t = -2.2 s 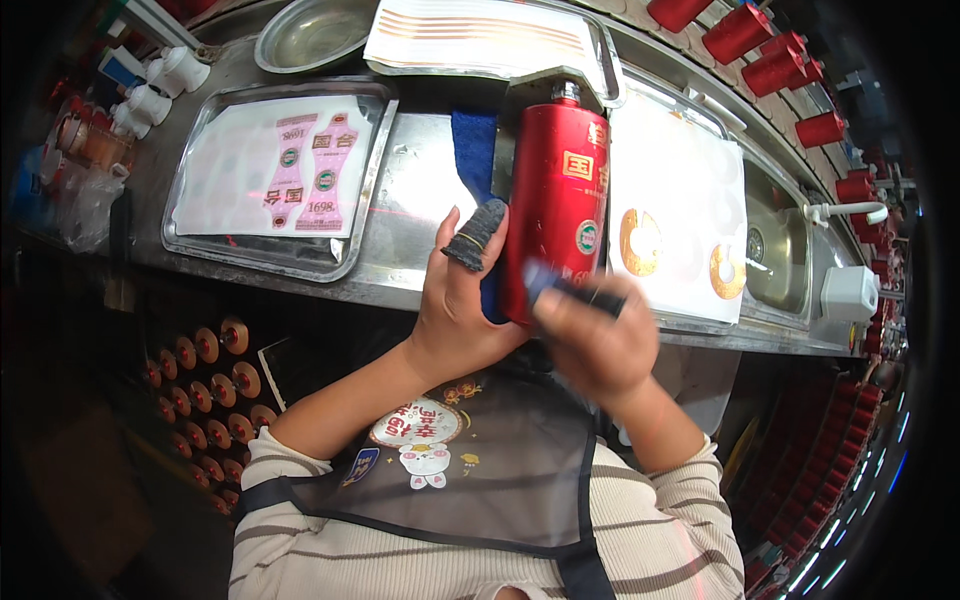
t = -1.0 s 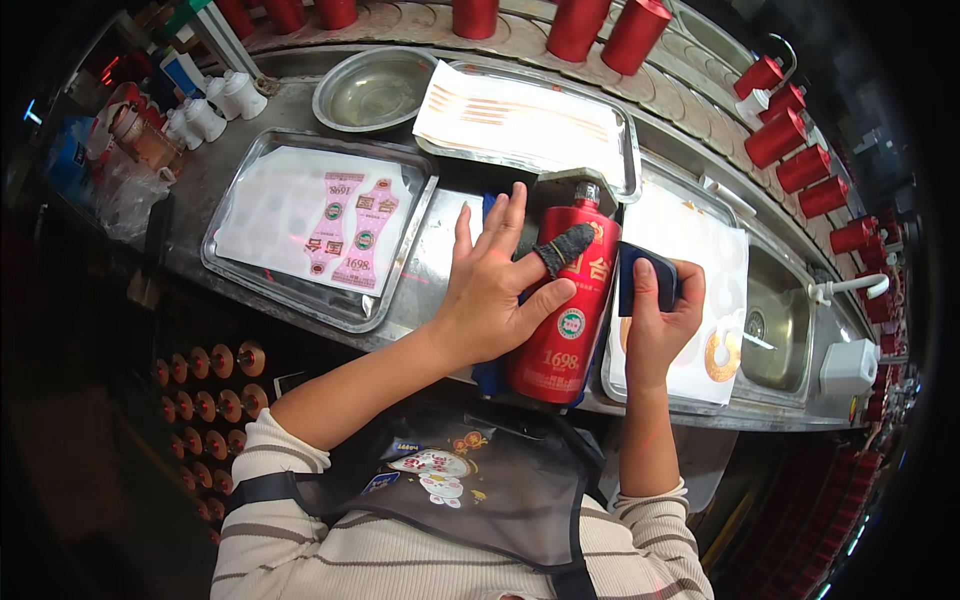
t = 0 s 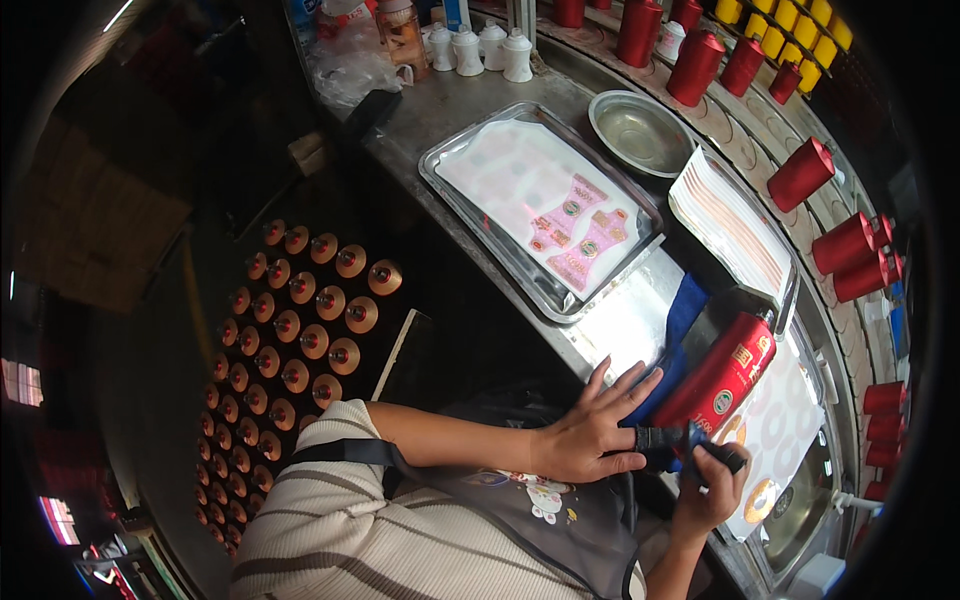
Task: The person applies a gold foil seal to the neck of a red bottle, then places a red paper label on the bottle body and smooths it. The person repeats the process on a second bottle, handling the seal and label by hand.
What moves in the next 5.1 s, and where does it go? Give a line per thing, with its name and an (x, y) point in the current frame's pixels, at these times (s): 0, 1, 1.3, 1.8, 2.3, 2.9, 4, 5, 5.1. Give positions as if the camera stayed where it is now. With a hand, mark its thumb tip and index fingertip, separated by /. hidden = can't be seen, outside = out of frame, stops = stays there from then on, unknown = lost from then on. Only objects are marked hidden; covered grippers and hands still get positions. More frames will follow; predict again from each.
dark blue scraper card: (715, 451) (720, 459) (722, 475) (736, 469) (795, 340) hidden (682, 514) (676, 510) (676, 510)
left hand: (637, 465)/(633, 445) (647, 441)/(668, 362) (672, 192)/(658, 181) (654, 179)/(651, 151) (829, 266)/(830, 246) (655, 413)/(664, 382) (654, 408)/(655, 384) stops
right hand: (689, 459)/(700, 453) (733, 453)/(739, 447) (749, 442)/(732, 460) (753, 437)/(744, 450) (801, 288)/(798, 250) (708, 483)/(704, 492) (701, 461)/(698, 470) stops

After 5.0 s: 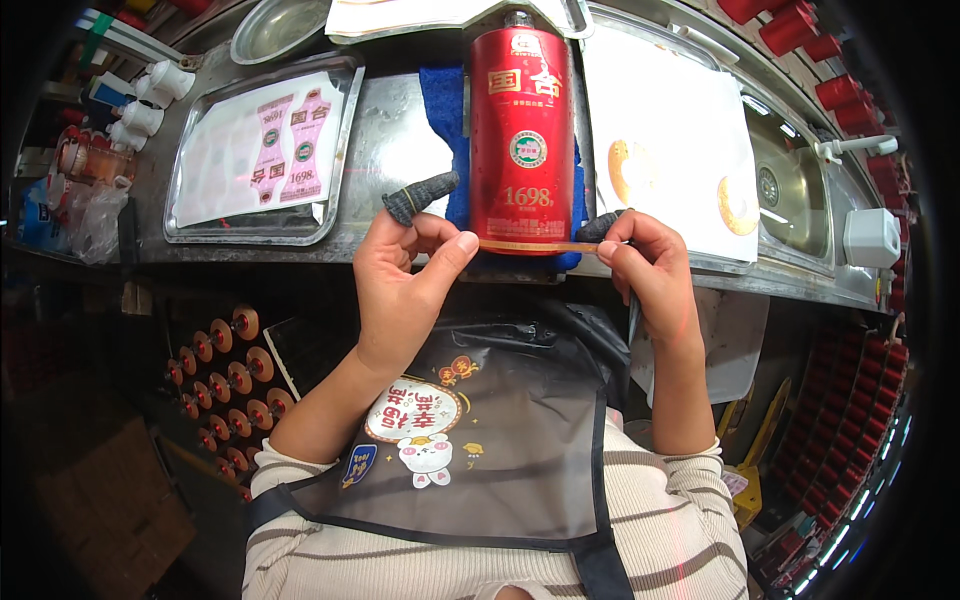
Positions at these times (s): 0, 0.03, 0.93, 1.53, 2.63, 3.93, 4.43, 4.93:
red bottle with gold lettering: (521, 135) (521, 135) (521, 135) (521, 135) (540, 131) (523, 132) (515, 134) (515, 134)
dark blue scraper card: (633, 318) (633, 318) (630, 319) (632, 318) (602, 320) (605, 318) hidden hidden
thin gold foil strip: (535, 246) (535, 246) (533, 248) (529, 249) (517, 255) (517, 255) (526, 254) (539, 253)
left hand: (470, 237)/(451, 214) (470, 237)/(451, 215) (473, 236)/(455, 200) (432, 221)/(429, 169) (481, 243)/(454, 167) (469, 230)/(454, 168) (490, 241)/(464, 166) (522, 249)/(475, 165)
right hand: (603, 243)/(610, 255) (602, 243)/(610, 255) (598, 242)/(606, 254) (602, 241)/(609, 256) (546, 250)/(566, 208) (563, 242)/(574, 209) stops

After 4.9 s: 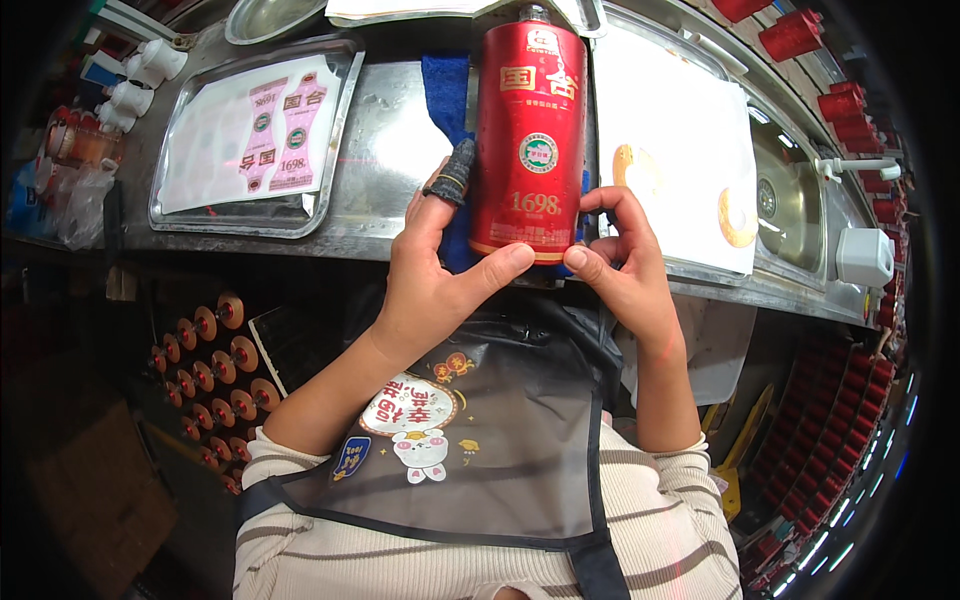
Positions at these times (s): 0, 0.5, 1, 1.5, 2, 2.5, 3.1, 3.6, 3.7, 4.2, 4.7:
left hand: (526, 253)/(479, 161) (531, 264)/(479, 164) (493, 242)/(482, 172) (510, 251)/(485, 171) (524, 258)/(499, 187) (539, 259)/(502, 187) (527, 278)/(461, 175) (526, 301)/(502, 235) (532, 316)/(518, 265) (497, 300)/(468, 295) (500, 309)/(464, 286)
right hand: (563, 248)/(581, 208) (567, 247)/(584, 210) (584, 242)/(592, 207) (576, 242)/(595, 204) (577, 239)/(594, 202) (576, 240)/(592, 200) (589, 239)/(601, 198) (575, 244)/(597, 193) (578, 245)/(600, 193) (575, 242)/(597, 192) (558, 241)/(581, 193)

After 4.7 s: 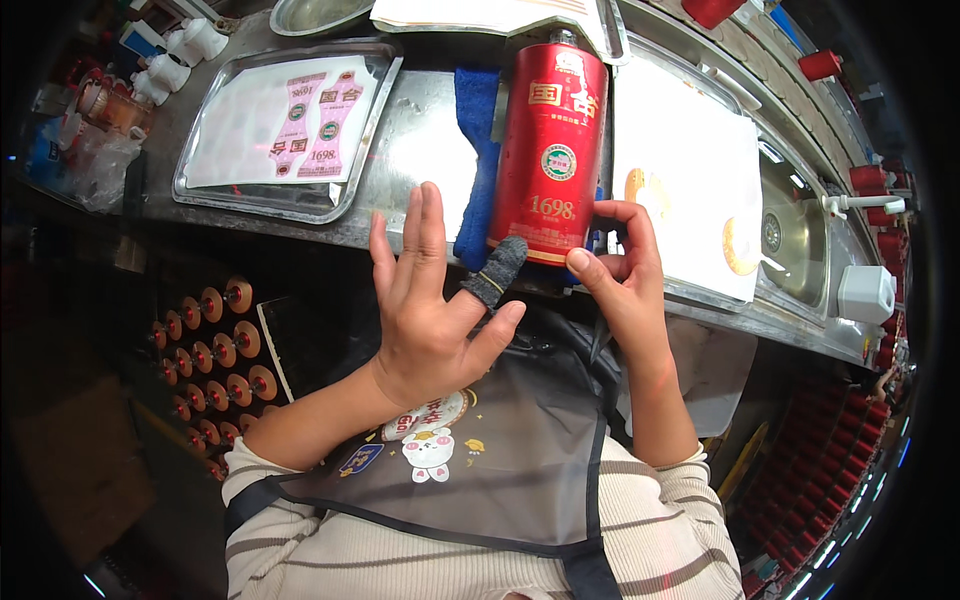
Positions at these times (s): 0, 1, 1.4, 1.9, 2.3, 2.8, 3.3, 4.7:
left hand: (510, 310)/(477, 286) (484, 294)/(480, 248) (474, 290)/(502, 253) (548, 277)/(559, 258) (492, 284)/(488, 223) (482, 289)/(503, 254) (546, 268)/(569, 240) (490, 281)/(489, 232)
right hand: (569, 249)/(594, 209) (594, 275)/(606, 274) (588, 263)/(599, 267) (585, 261)/(590, 262) (594, 278)/(601, 283) (600, 274)/(607, 279) (587, 267)/(593, 271) (586, 273)/(591, 275)

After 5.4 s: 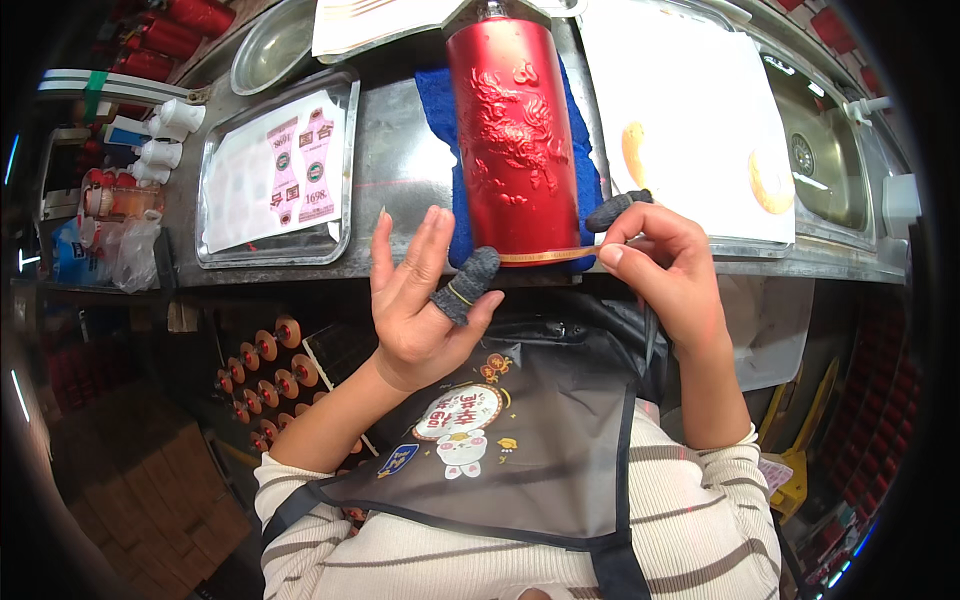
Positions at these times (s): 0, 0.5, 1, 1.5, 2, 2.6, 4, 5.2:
dark blue scraper card: (651, 330) (648, 326) (637, 325) (616, 337) (606, 343) (577, 344) hidden (585, 330)
thin gold foil strip: (540, 256) (552, 253) (540, 257) (528, 261) (537, 259) (544, 259) (523, 263) (560, 252)
left hand: (489, 292)/(484, 259) (495, 291)/(498, 263) (542, 261)/(557, 234) (496, 304)/(478, 249) (508, 290)/(506, 261) (489, 292)/(489, 258) (489, 296)/(471, 251) (515, 289)/(517, 265)
right hand: (602, 253)/(610, 256) (605, 249)/(612, 252) (591, 246)/(596, 251) (564, 243)/(588, 227) (546, 253)/(586, 222) (523, 259)/(585, 215) (506, 274)/(568, 198) (576, 238)/(579, 195)

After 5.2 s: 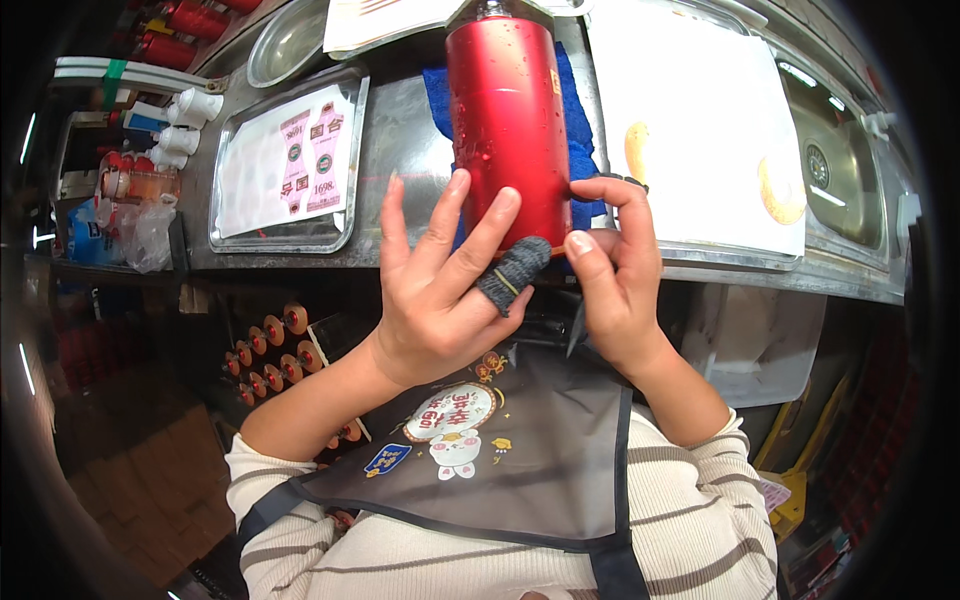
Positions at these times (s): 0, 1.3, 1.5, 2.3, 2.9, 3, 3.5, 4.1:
red bottle with gold lettering: (509, 132) (519, 135) (529, 129) (511, 140) (476, 290) (318, 474) (419, 508) (443, 451)
dark blue scraper card: (578, 330) (611, 322) (578, 331) hidden hidden hidden hidden hidden
thin gold foil strip: (557, 250) (529, 254) (523, 251) (527, 252) (556, 412) hidden hidden hidden
left hand: (511, 286)/(512, 261) (523, 245)/(474, 166) (531, 244)/(498, 173) (426, 52)/(450, 66) (321, 183)/(317, 139) (214, 470)/(179, 417) (409, 514)/(407, 522) (444, 453)/(438, 457)
right hand: (573, 237)/(577, 194) (584, 303)/(584, 283) (559, 304)/(542, 288) (591, 257)/(633, 161) (555, 372)/(559, 224) (496, 354)/(411, 315) (446, 350)/(386, 317) (478, 318)/(425, 285)

